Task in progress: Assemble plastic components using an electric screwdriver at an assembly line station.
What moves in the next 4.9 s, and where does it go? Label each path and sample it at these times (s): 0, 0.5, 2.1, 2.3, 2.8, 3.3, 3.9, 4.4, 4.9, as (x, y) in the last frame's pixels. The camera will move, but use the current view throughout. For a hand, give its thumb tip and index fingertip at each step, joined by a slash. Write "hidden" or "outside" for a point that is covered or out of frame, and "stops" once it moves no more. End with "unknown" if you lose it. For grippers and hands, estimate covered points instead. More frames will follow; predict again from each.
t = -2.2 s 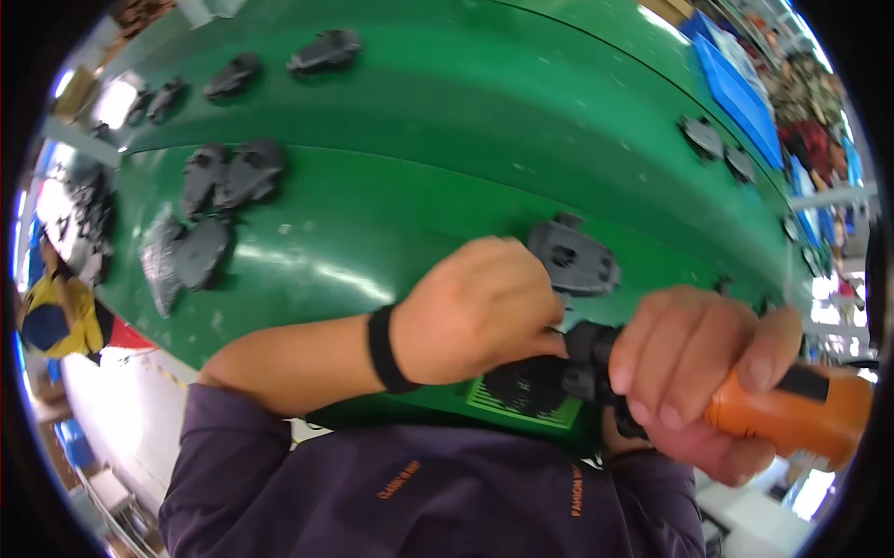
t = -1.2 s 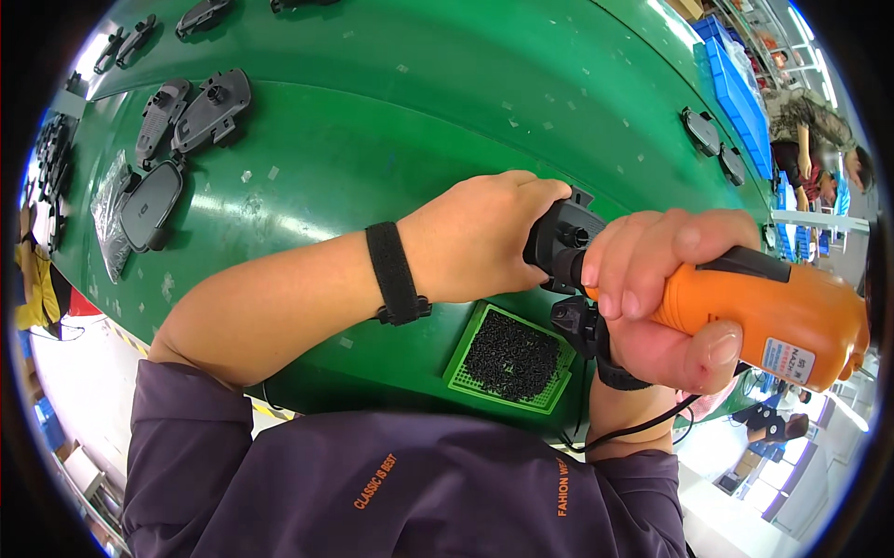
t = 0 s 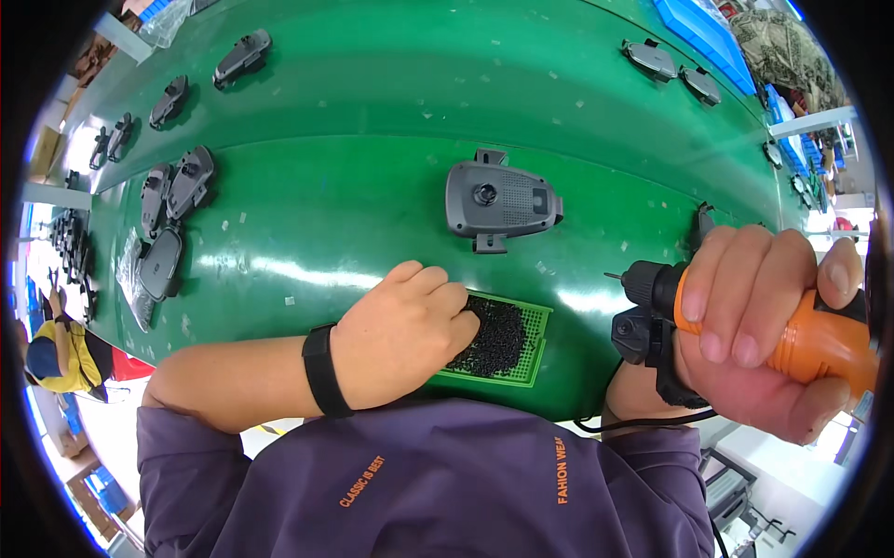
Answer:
orange electric screwdriver: (775, 324) (758, 316) (758, 329) (755, 334) (741, 212) (703, 200) (716, 222) (700, 177) (725, 201)
left hand: (443, 339)/(459, 321) (510, 311)/(508, 294) (518, 294)/(527, 288) (516, 298)/(526, 288) (483, 260)/(490, 252) (489, 254)/(492, 248) (504, 262)/(505, 250) (494, 244)/(491, 215) (489, 246)/(494, 217)
right hand: (804, 453)/(832, 285) (787, 440)/(797, 286) (789, 443)/(801, 294) (779, 453)/(794, 304) (775, 254)/(708, 149) (720, 224)/(650, 156) (745, 273)/(698, 160) (797, 346)/(701, 104) (843, 356)/(795, 130)

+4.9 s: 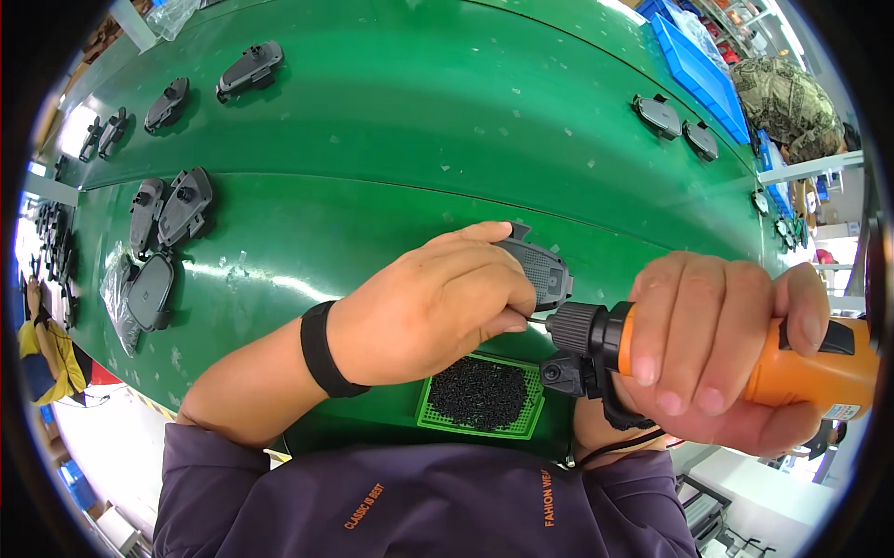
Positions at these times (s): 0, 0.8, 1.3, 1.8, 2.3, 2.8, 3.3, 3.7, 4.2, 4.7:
orange electric screwdriver: (733, 356) (743, 293) (731, 321) (786, 377) (721, 252) (657, 180) (639, 158) (653, 218) (765, 382) (742, 432)
dark gray plastic phone holder: (531, 272) hidden hidden hidden (508, 273) (508, 268) (505, 268) (526, 270) (440, 72) (370, 82)
left hand: (504, 325)/(514, 303) (471, 297)/(485, 243) (474, 318)/(486, 241) (474, 310)/(488, 294) (496, 314)/(488, 209) (499, 311)/(490, 229) (501, 314)/(489, 232) (507, 304)/(498, 228) (413, 96)/(401, 65) (197, 196)/(189, 137)
right hand: (791, 461)/(802, 326) (637, 388)/(700, 246) (644, 383)/(691, 284) (752, 463)/(739, 276) (785, 286)/(702, 166) (637, 182)/(578, 121) (580, 168)/(547, 146) (647, 223)/(614, 166) (771, 421)/(763, 321) (787, 392)/(766, 297)

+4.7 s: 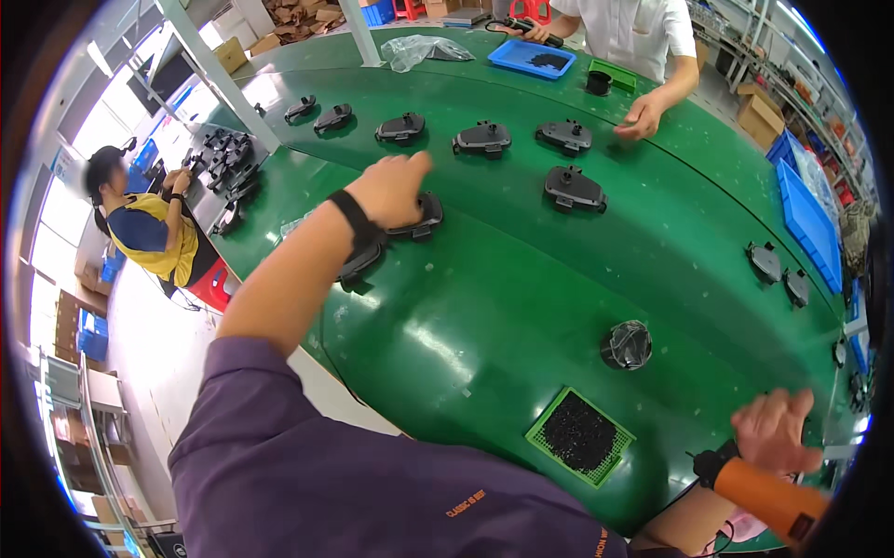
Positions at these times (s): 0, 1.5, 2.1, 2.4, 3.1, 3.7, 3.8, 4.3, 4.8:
orange electric screwdriver: (761, 494) (761, 494) (766, 491) (767, 498) (768, 471) (765, 453) (764, 455) (767, 450) (768, 461)
dark gray plastic phone holder: (416, 215) (635, 347) (635, 347) (638, 348) (626, 238) stops
dark gray plastic phone holder: (369, 201) (369, 201) (369, 201) (369, 201) (369, 201) (373, 199) (377, 198) (451, 208) (499, 180)
left hand: (422, 212)/(431, 166) (586, 411)/(620, 395) (561, 445)/(571, 436) (611, 384)/(634, 340) (622, 257)/(608, 227) (359, 221)/(345, 202) (369, 223)/(356, 204) (426, 235)/(431, 180) (482, 195)/(473, 162)
right hand: (802, 464)/(792, 382) outside/(751, 529) (751, 512)/(812, 412) (723, 539)/(795, 459) (751, 502)/(790, 431) (756, 473)/(791, 404) (754, 473)/(788, 406) (757, 470)/(792, 404) (759, 483)/(793, 414)

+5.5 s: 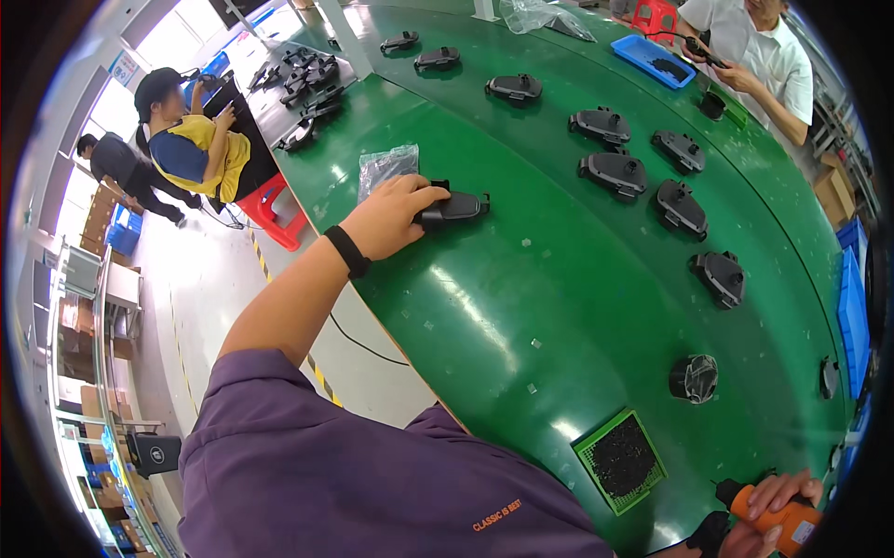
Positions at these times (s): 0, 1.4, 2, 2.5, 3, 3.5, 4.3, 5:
orange electric screwdriver: (775, 516) hidden hidden hidden hidden hidden (822, 478) (816, 446)
dark gray plastic phone holder: (447, 208) (738, 331) (724, 396) (727, 380) stops
left hand: (428, 230)/(442, 190) (745, 311)/(727, 313) (744, 386)/(757, 356) (713, 365)/(721, 339) (689, 360)/(706, 336) (612, 453)/(628, 453) (705, 426)/(714, 414) (701, 425)/(715, 410)
right hand: (771, 534)/(812, 481) (737, 363)/(736, 335) (764, 381)/(750, 354) (743, 388)/(734, 385) (768, 408)/(761, 394) outside/(793, 521) unknown

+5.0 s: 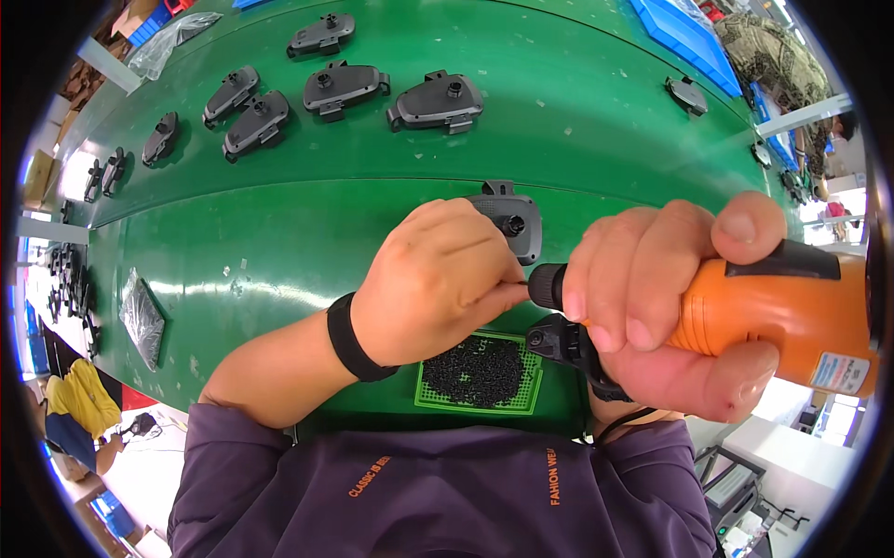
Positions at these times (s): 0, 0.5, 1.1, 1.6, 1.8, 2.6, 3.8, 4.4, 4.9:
orange electric screwdriver: (726, 310) (726, 183) (696, 146) (669, 136) (678, 137) (777, 397) (705, 450) (703, 396) (543, 198)
dark gray plastic phone holder: (500, 226) (494, 242) (492, 230) (493, 227) (495, 223) (477, 232) (477, 232) (477, 232) (491, 234)
left hand: (514, 294)/(508, 272) (467, 277)/(492, 239) (459, 270)/(490, 228) (463, 268)/(492, 226) (465, 261)/(494, 219) (485, 378)/(493, 360) (516, 367)/(515, 346) (462, 294)/(449, 282) (480, 208)/(461, 199)
right hand: (771, 391)/(734, 214) (688, 177)/(664, 129) (659, 125)/(625, 95) (623, 119)/(604, 109) (616, 122)/(604, 113) (727, 426)/(738, 282) (677, 462)/(679, 355) (684, 456)/(698, 290) (565, 185)/(496, 113)

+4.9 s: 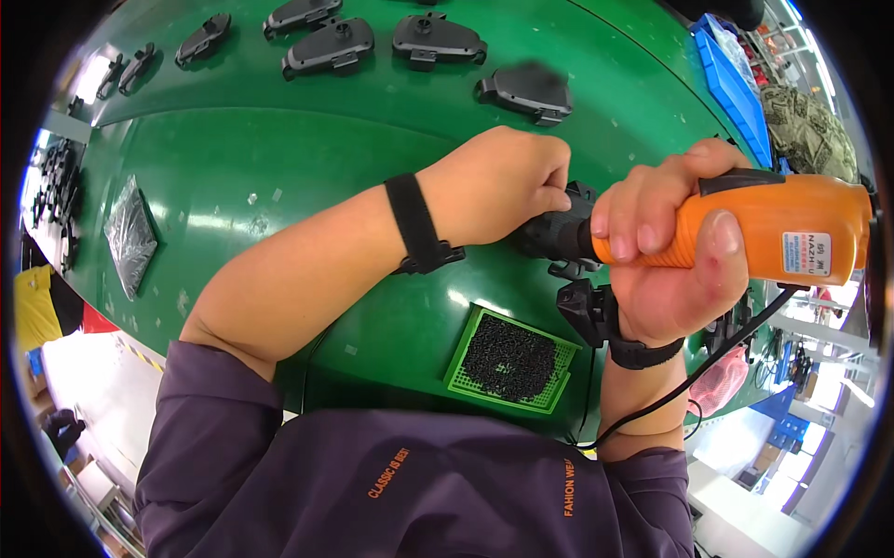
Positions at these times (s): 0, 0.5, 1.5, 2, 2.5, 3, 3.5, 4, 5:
orange electric screwdriver: (726, 230) (693, 218) (775, 305) (786, 317) (784, 310) (776, 311) (731, 242) (717, 240) (768, 284)
dark gray plastic phone holder: (559, 230) (553, 230) (589, 230) (589, 230) (589, 230) (589, 230) (558, 227) (555, 234) (575, 231)
left hand: (562, 203)/(544, 189) (561, 200)/(545, 189) (569, 258)/(570, 243) (564, 265)/(575, 253) (562, 259)/(572, 248) (565, 257)/(573, 242) (556, 214)/(561, 191) (552, 219)/(556, 206) (560, 223)/(565, 201)
right hand: (734, 225)/(680, 142) (680, 213)/(638, 145) (795, 367)/(812, 263) (797, 382)/(811, 275) (798, 382)/(813, 272) (787, 370)/(788, 248) (727, 256)/(683, 163) (701, 251)/(663, 166) (810, 334)/(807, 233)

